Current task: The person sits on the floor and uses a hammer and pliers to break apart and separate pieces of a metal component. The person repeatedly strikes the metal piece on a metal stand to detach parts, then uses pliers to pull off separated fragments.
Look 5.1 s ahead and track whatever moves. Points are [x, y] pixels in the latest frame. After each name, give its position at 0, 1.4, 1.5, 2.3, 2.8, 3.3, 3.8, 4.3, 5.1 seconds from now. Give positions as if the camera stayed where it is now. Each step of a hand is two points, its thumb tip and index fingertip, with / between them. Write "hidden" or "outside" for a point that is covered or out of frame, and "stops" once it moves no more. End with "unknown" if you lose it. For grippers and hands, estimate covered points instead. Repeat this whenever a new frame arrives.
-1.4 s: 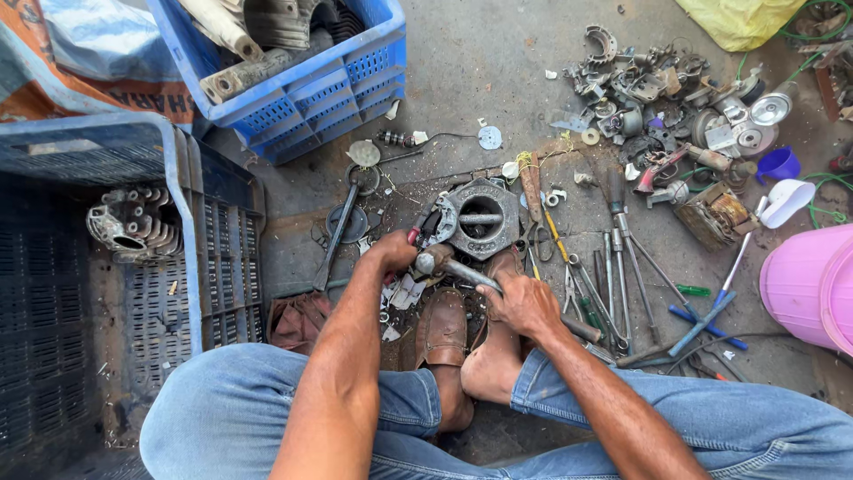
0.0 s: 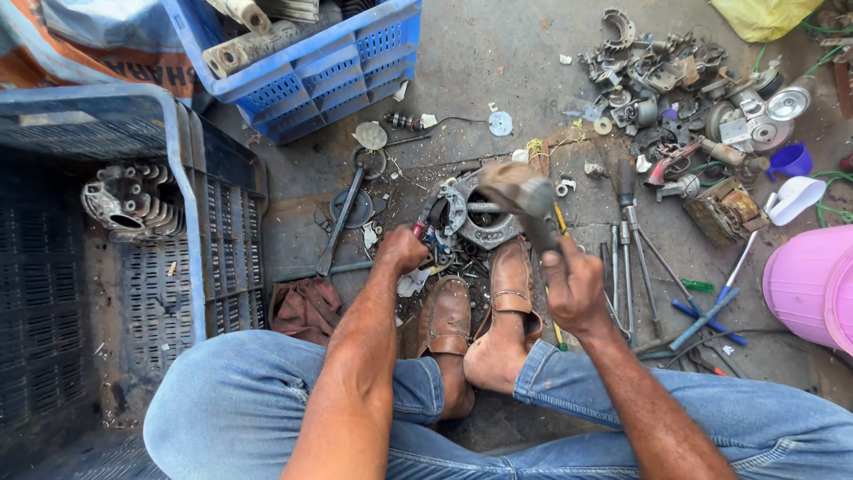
steel hammer: [533, 220] [513, 210] [532, 191] [491, 239] [497, 234] [494, 240] [492, 245] [513, 230] [516, 200]
right hand: [543, 257]/[545, 265] [523, 228]/[531, 240] [541, 222]/[544, 230] [512, 257]/[520, 255] [514, 260]/[520, 245] [507, 262]/[522, 250] [507, 261]/[519, 260] [512, 259]/[528, 255] [529, 243]/[529, 250]

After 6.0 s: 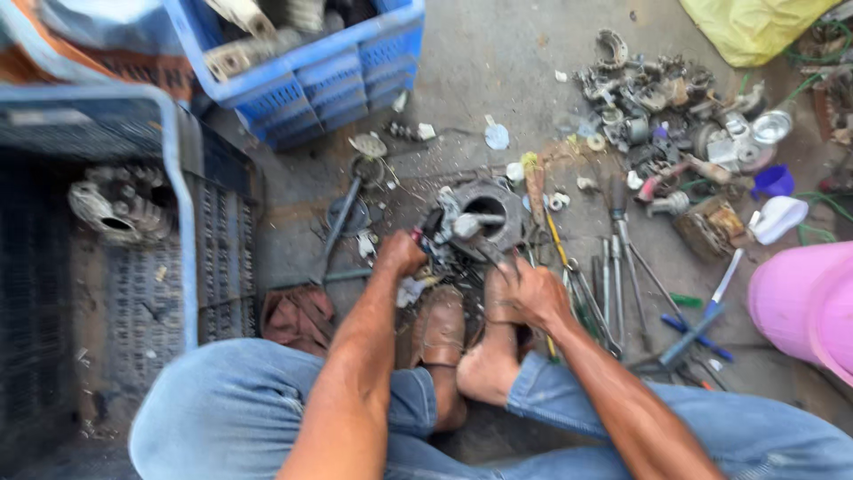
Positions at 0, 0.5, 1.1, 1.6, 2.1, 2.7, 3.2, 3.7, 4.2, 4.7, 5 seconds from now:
steel hammer: [488, 249] [486, 250] [496, 249] [494, 248] [495, 236] [487, 227] [503, 224] [507, 224] [515, 242] [580, 265] [639, 353]
red-handled pliers: [420, 233] [419, 233] [419, 234] [421, 235] [420, 232] [412, 237] [413, 239] [413, 239] [411, 234] [445, 229] [468, 253]
curved metal brake shoe: [446, 215] [447, 215] [447, 217] [448, 216] [448, 216] [444, 228] [446, 226] [443, 224] [439, 224] [486, 204] [517, 241]
left hand: [420, 252]/[412, 245] [422, 248]/[412, 244] [418, 249]/[411, 243] [421, 251]/[414, 244] [418, 249]/[411, 244] [409, 257]/[403, 248] [413, 254]/[408, 248] [414, 245]/[410, 241] [412, 247]/[404, 246] [453, 253]/[453, 253] [470, 276]/[480, 273]
right hand: [499, 262]/[513, 263] [500, 264]/[514, 262] [509, 265]/[521, 270] [508, 268]/[520, 271] [503, 250]/[514, 262] [500, 249]/[511, 261] [510, 247]/[520, 260] [514, 251]/[523, 257] [522, 261]/[535, 273] [552, 246]/[584, 231] [550, 247]/[545, 231]

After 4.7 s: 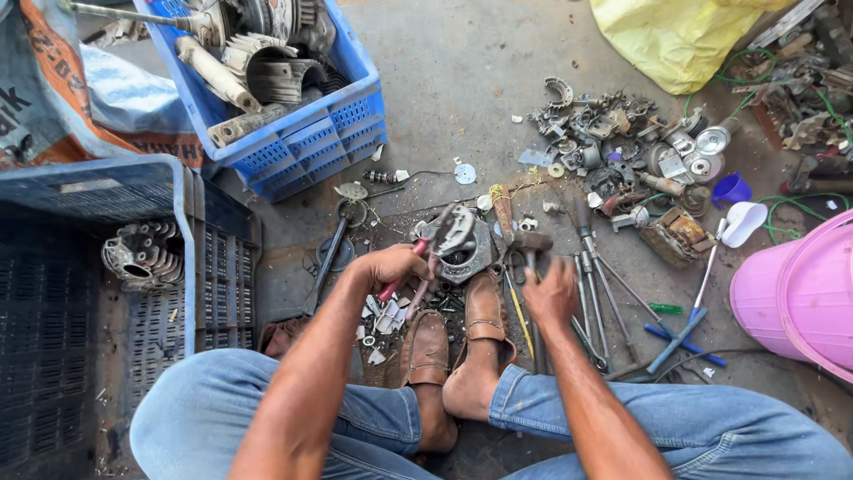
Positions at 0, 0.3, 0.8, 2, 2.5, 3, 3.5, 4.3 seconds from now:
steel hammer: [532, 269] [532, 307] [532, 307] [532, 307] [532, 307] [532, 307] [526, 274] [521, 256]
red-handled pliers: [421, 256] [439, 272] [457, 266] [467, 282] [473, 283] [470, 286] [402, 270] [396, 278]
curved metal brake shoe: [456, 231] [475, 255] [533, 226] [545, 222] [541, 221] [527, 229] [434, 225] [419, 232]
left hand: [431, 277]/[432, 278] [441, 293]/[453, 291] [459, 295]/[465, 267] [463, 303]/[462, 286] [478, 312]/[474, 290] [478, 313]/[462, 298] [401, 287]/[395, 280] [411, 296]/[395, 284]
right hand: [522, 263]/[550, 247] [500, 254]/[489, 238] [542, 234]/[540, 225] [557, 230]/[550, 230] [547, 235]/[542, 234] [530, 237]/[524, 237] [517, 269]/[543, 265] [523, 286]/[541, 287]

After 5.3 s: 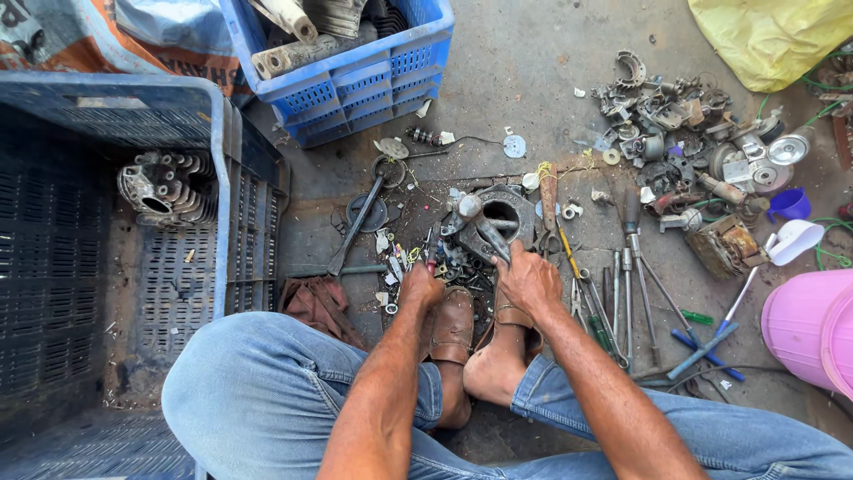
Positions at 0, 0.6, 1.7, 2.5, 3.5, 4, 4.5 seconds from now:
steel hammer: [489, 233] [490, 234] [536, 179] [494, 228] [532, 226] [526, 233] [538, 231]
left hand: [436, 280]/[424, 270] [438, 285]/[437, 284] stops
right hand: [495, 259]/[517, 256] [493, 263]/[515, 261] [547, 228]/[549, 234] [504, 256]/[523, 253] [529, 260]/[539, 249] [528, 266]/[537, 253] [534, 267]/[545, 260]

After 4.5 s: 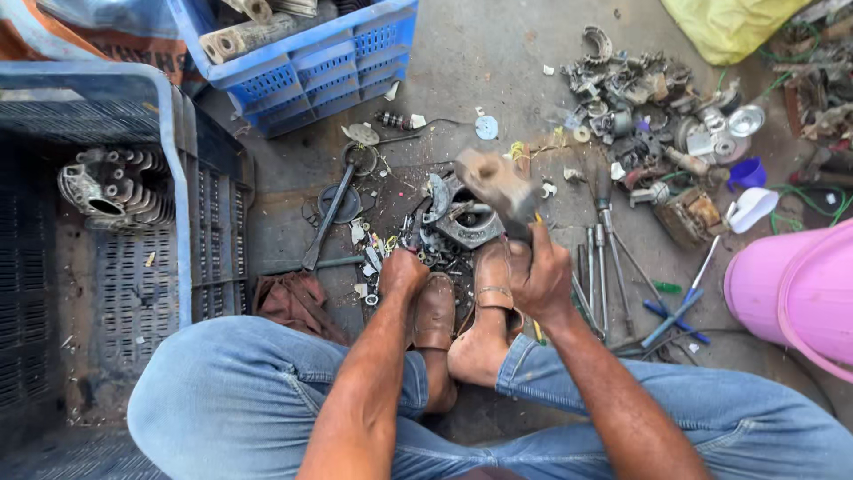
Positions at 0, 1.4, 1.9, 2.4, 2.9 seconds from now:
steel hammer: [513, 208] [654, 319] stops
red-handled pliers: [409, 240] [528, 298] [550, 321] [552, 344] [525, 317]
curved metal brake shoe: [437, 199] [568, 195] [623, 223] [619, 250] [681, 253]
left hand: [418, 267]/[411, 264] [530, 343]/[538, 333] [527, 360]/[574, 360] [539, 388]/[563, 379] [519, 349]/[527, 332]
right hand: [510, 245]/[520, 238] [586, 201]/[563, 199] [658, 220]/[644, 202] [662, 248]/[656, 221] [687, 261]/[742, 217]

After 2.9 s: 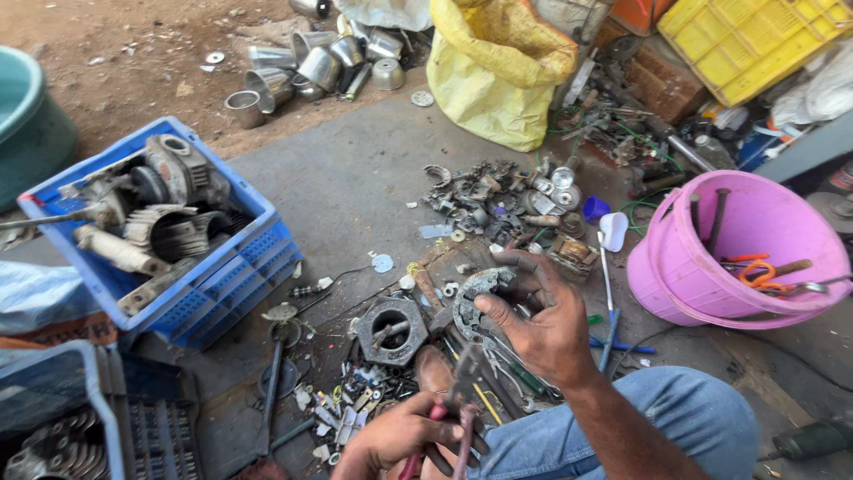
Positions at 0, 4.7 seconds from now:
curved metal brake shoe: [480, 299] [648, 260]
left hand: [458, 435]/[466, 415] [293, 381]/[305, 362]
right hand: [486, 302]/[500, 258] [625, 269]/[632, 254]

